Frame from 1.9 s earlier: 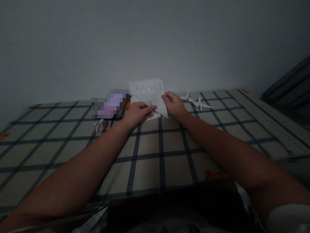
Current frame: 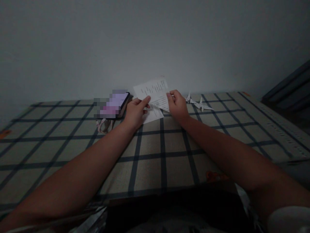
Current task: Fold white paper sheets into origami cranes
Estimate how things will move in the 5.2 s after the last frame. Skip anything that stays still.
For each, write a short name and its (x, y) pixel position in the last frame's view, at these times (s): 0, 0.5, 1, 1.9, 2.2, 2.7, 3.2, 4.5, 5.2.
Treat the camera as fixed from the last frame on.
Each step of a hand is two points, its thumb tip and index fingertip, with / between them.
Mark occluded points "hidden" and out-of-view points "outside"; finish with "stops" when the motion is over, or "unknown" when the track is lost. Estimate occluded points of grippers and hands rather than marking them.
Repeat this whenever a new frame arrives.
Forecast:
white printed paper sheet: (155, 93) (158, 98) (158, 96) (161, 88) (161, 93) (157, 92) (154, 97) (156, 100) (152, 97)
left hand: (150, 96)/(147, 101) (152, 98)/(148, 106) (148, 94)/(146, 100) (157, 101)/(154, 105) (161, 107)/(155, 94) (159, 104)/(157, 108) (160, 106)/(157, 108) (162, 110)/(155, 114) (160, 106)/(157, 107)
right hand: (167, 94)/(167, 98) (167, 92)/(168, 97) (169, 90)/(168, 95) (169, 89)/(170, 90) (168, 90)/(170, 89) (163, 96)/(163, 99) (161, 98)/(160, 101) (165, 93)/(164, 96) (161, 98)/(161, 100)

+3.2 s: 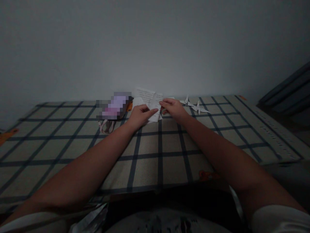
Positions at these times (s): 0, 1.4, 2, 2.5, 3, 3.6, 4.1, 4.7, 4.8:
white printed paper sheet: (153, 101) (154, 104) (151, 102) (150, 100) (148, 99) (147, 98) (144, 97) stops
right hand: (159, 103)/(158, 105) (163, 97)/(162, 100) (159, 102)/(159, 104) (158, 105)/(158, 107) (157, 106)/(157, 109) (156, 110)/(157, 113) (156, 112)/(156, 115) (156, 115)/(156, 117) (155, 114)/(156, 117)

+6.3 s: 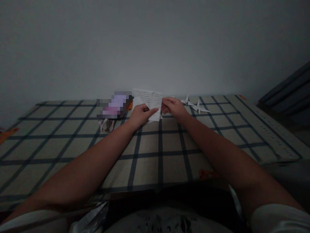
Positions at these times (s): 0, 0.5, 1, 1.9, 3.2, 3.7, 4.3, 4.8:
left hand: (159, 110)/(157, 107) (150, 101)/(151, 107) (152, 101)/(153, 108) (157, 107)/(156, 111) (152, 103)/(150, 110) (150, 101)/(149, 104) (155, 105)/(153, 102) (151, 103)/(149, 100)
right hand: (160, 100)/(160, 103) (158, 104)/(159, 107) (159, 101)/(159, 104) (162, 98)/(161, 101) (157, 105)/(158, 108) (157, 107)/(158, 108) stops

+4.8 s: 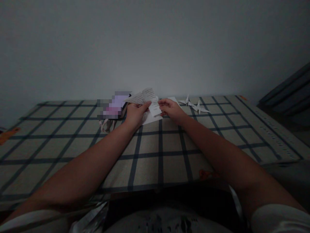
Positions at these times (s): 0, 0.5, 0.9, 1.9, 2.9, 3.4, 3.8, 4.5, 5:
white printed paper sheet: (148, 98) (146, 98) (149, 102) (154, 106) (156, 106) (158, 109) stops
left hand: (151, 103)/(149, 100) (150, 102)/(148, 100) (145, 99)/(144, 98) (150, 101)/(153, 103) (155, 108)/(154, 98) (158, 110)/(157, 102) (156, 108)/(155, 107) stops
right hand: (159, 108)/(158, 104) (158, 111)/(156, 103) (160, 107)/(160, 105) (165, 104)/(160, 104) (160, 108)/(155, 103) (159, 108)/(161, 108) (163, 104)/(161, 101) stops

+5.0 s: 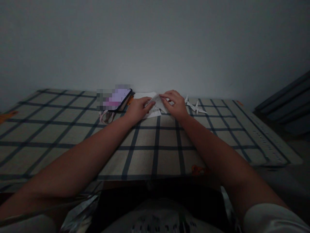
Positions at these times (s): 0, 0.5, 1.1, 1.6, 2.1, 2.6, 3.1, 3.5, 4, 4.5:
white printed paper sheet: (157, 102) (157, 102) (156, 100) (156, 100) (155, 99) (152, 98) (153, 99) (156, 103) (155, 96) (158, 98)
left hand: (156, 103)/(155, 102) (155, 102)/(154, 102) (155, 102)/(152, 93) (153, 100)/(151, 100) (155, 103)/(154, 102) (146, 94)/(144, 94) (145, 94)/(144, 95) (152, 101)/(151, 100) (141, 92)/(141, 92) (154, 102)/(155, 97)
right hand: (163, 99)/(158, 97) (161, 100)/(159, 98) (160, 100)/(158, 101) (160, 100)/(159, 101) (159, 103)/(158, 104) (162, 101)/(163, 102) (161, 101)/(162, 99) (159, 102)/(159, 103) (164, 99)/(164, 101) (166, 97)/(166, 99)

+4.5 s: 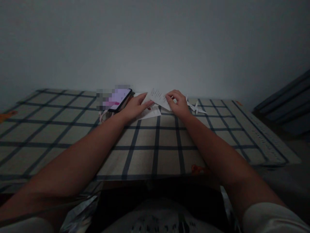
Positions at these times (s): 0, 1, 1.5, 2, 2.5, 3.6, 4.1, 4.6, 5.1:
white printed paper sheet: (158, 98) (158, 103) (156, 103) (159, 106) (160, 106) (156, 103) (155, 101) (158, 98) (155, 98)
left hand: (154, 102)/(155, 98) (156, 106)/(154, 102) (154, 102)/(154, 102) (154, 103)/(154, 106) (153, 103)/(153, 106) (150, 98)/(150, 100) (157, 102)/(153, 105) (156, 104)/(150, 107) (151, 100)/(146, 103)
right hand: (166, 97)/(165, 99) (155, 105)/(159, 102) (157, 105)/(159, 106) (161, 97)/(163, 101) (161, 95)/(164, 99) (152, 109)/(157, 97) (159, 98)/(164, 103) (164, 94)/(170, 104) (162, 98)/(166, 102)

